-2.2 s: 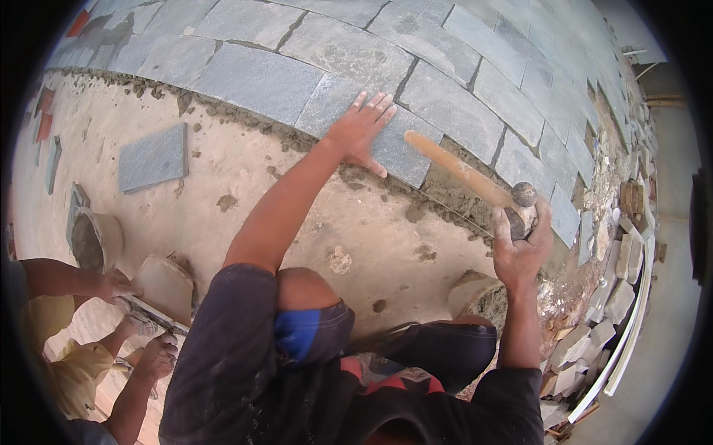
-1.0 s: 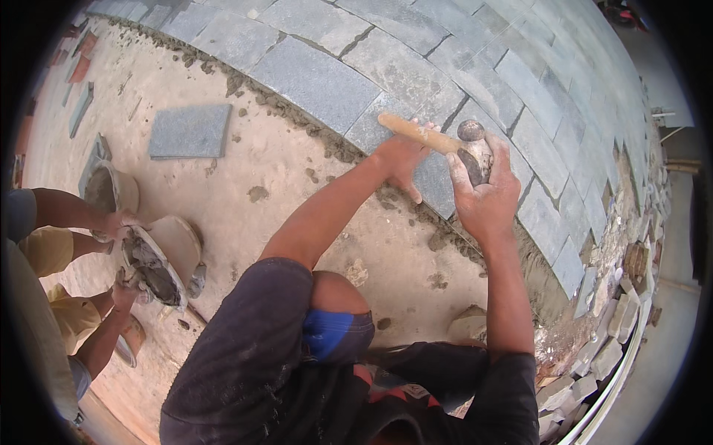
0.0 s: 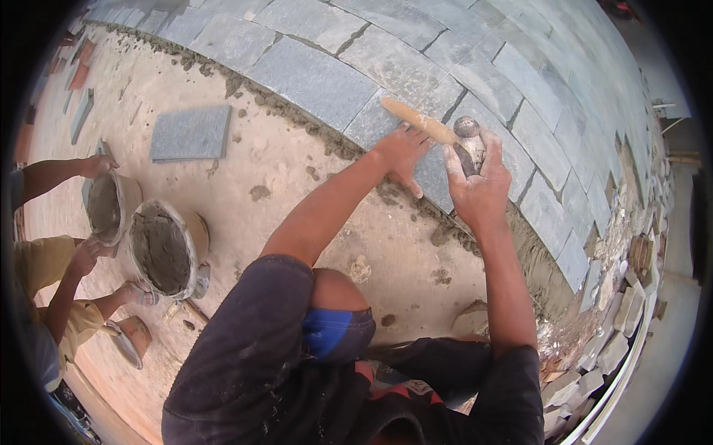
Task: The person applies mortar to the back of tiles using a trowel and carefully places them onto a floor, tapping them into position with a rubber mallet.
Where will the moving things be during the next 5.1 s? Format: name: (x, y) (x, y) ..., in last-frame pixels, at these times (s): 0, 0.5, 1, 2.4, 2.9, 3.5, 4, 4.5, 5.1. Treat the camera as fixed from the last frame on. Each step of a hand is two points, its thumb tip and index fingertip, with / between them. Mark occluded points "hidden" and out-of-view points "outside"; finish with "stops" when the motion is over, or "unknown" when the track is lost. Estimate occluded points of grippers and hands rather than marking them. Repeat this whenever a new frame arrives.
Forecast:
wooden-handled hammer: (441, 132) (525, 210) (509, 233) (505, 236) (501, 235) (498, 175) (450, 136) (451, 155) (446, 147)
right hand: (450, 155)/(476, 129) (529, 234)/(561, 217) (513, 259)/(543, 241) (516, 261)/(542, 243) (514, 263)/(543, 248) (507, 201)/(542, 180) (458, 157)/(487, 136) (455, 182)/(487, 157) (455, 170)/(482, 145)

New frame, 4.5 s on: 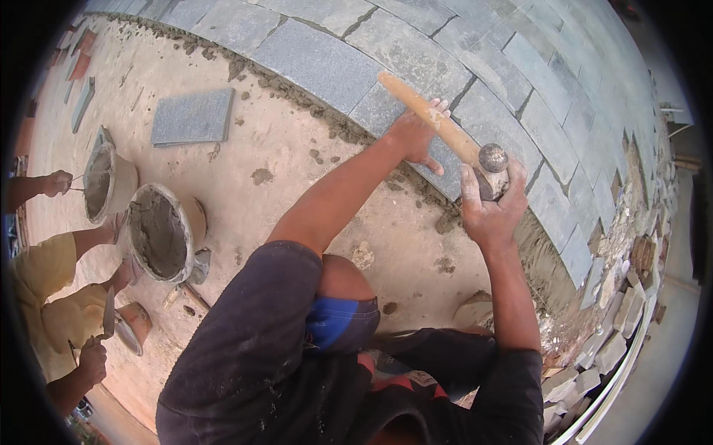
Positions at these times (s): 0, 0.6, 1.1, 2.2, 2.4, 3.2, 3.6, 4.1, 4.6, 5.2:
wooden-handled hammer: (457, 138) (451, 129) (516, 154) (517, 246) (530, 260) (534, 284) (519, 269) (512, 248) (520, 221) (512, 204)
right hand: (460, 165)/(494, 141) (460, 153)/(488, 129) (526, 178)/(558, 163) (525, 268)/(548, 258) (541, 289)/(561, 282) (547, 320)/(566, 312) (528, 292)/(552, 285) (511, 269)/(538, 257) (523, 246)/(549, 238) (519, 223)/(546, 212)

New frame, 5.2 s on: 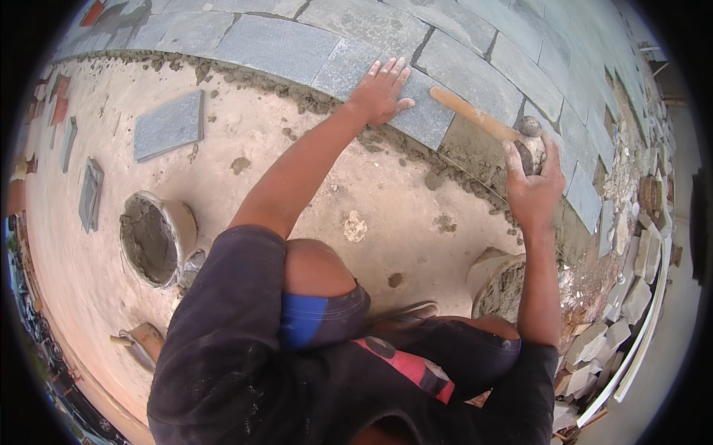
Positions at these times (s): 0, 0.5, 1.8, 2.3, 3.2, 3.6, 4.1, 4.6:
wooden-handled hammer: (495, 128) (408, 64) (409, 48) (368, 44) (443, 57) (389, 69) (401, 68) (499, 88)
left hand: (414, 101)/(408, 66) (414, 103)/(405, 72) (388, 83)/(378, 57) (318, 40)/(308, 20) (381, 82)/(369, 52) (406, 95)/(391, 61) (406, 97)/(389, 66) (407, 96)/(386, 55)
right hand: (508, 146)/(535, 130) (424, 80)/(448, 54) (426, 65)/(453, 38) (382, 56)/(402, 31) (454, 72)/(486, 54) (406, 87)/(430, 60) (420, 84)/(441, 61) (509, 110)/(537, 100)

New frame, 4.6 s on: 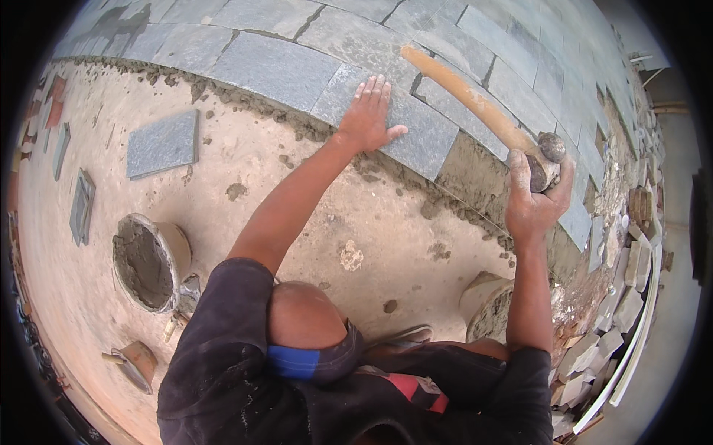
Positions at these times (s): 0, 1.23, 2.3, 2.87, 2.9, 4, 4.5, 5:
wooden-handled hammer: (504, 128) (493, 178) (502, 181) (448, 111) (436, 107) (377, 77) (375, 71) (427, 127)
right hand: (512, 152)/(539, 140) (509, 198)/(533, 184) (514, 202)/(536, 189) (461, 133)/(488, 108) (448, 130)/(473, 104) (409, 90)/(435, 67) (405, 85)/(430, 62) (454, 148)/(481, 127)

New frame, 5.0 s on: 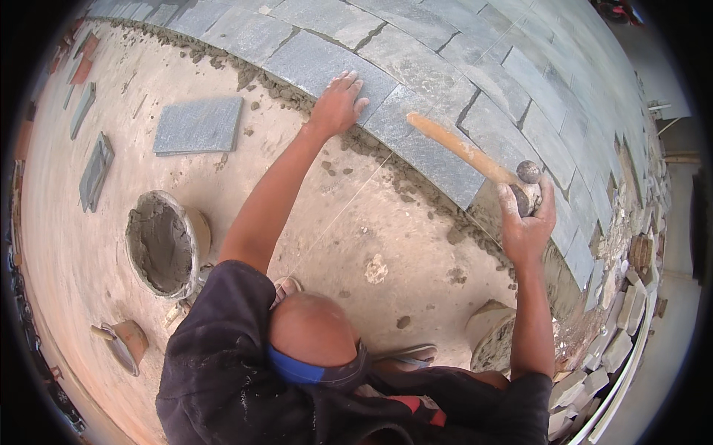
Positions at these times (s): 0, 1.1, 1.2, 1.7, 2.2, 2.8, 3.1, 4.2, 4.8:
wooden-handled hammer: (487, 166) (440, 276) (425, 275) (390, 287) stops
left hand: (365, 100)/(358, 81) (455, 224)/(457, 207) (463, 233)/(467, 218) (462, 244)/(455, 234) (432, 261)/(427, 257) (390, 248)/(386, 250) (387, 212)/(381, 213) (394, 248)/(389, 243) (180, 246)/(176, 240)
right hand: (502, 187)/(525, 172) (479, 278)/(474, 278) (462, 276)/(457, 277) (438, 274)/(440, 268) (473, 283)/(473, 280) (476, 308)/(478, 304) (477, 313)/(478, 307) (542, 351)/(541, 351) (530, 289)/(531, 287)

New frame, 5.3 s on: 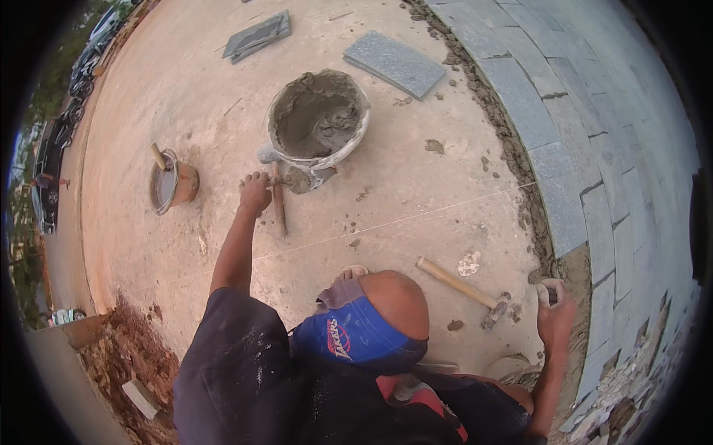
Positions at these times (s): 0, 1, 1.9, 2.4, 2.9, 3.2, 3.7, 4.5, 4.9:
mortar trowel with pale handle: (290, 180) (504, 232) (503, 85) (472, 72) (479, 80) (473, 77) (486, 89) (496, 104) (481, 93)
left hand: (270, 192)/(267, 177) (474, 254)/(474, 250) (395, 154)/(381, 140) stops
right hand: (545, 291)/(546, 288) (478, 291)/(486, 272) (511, 113)/(525, 107) (469, 92)/(483, 87) (470, 103)/(486, 100) (466, 101)/(480, 96) (481, 117)/(498, 110) (493, 136)/(507, 127) (477, 116)/(490, 105)

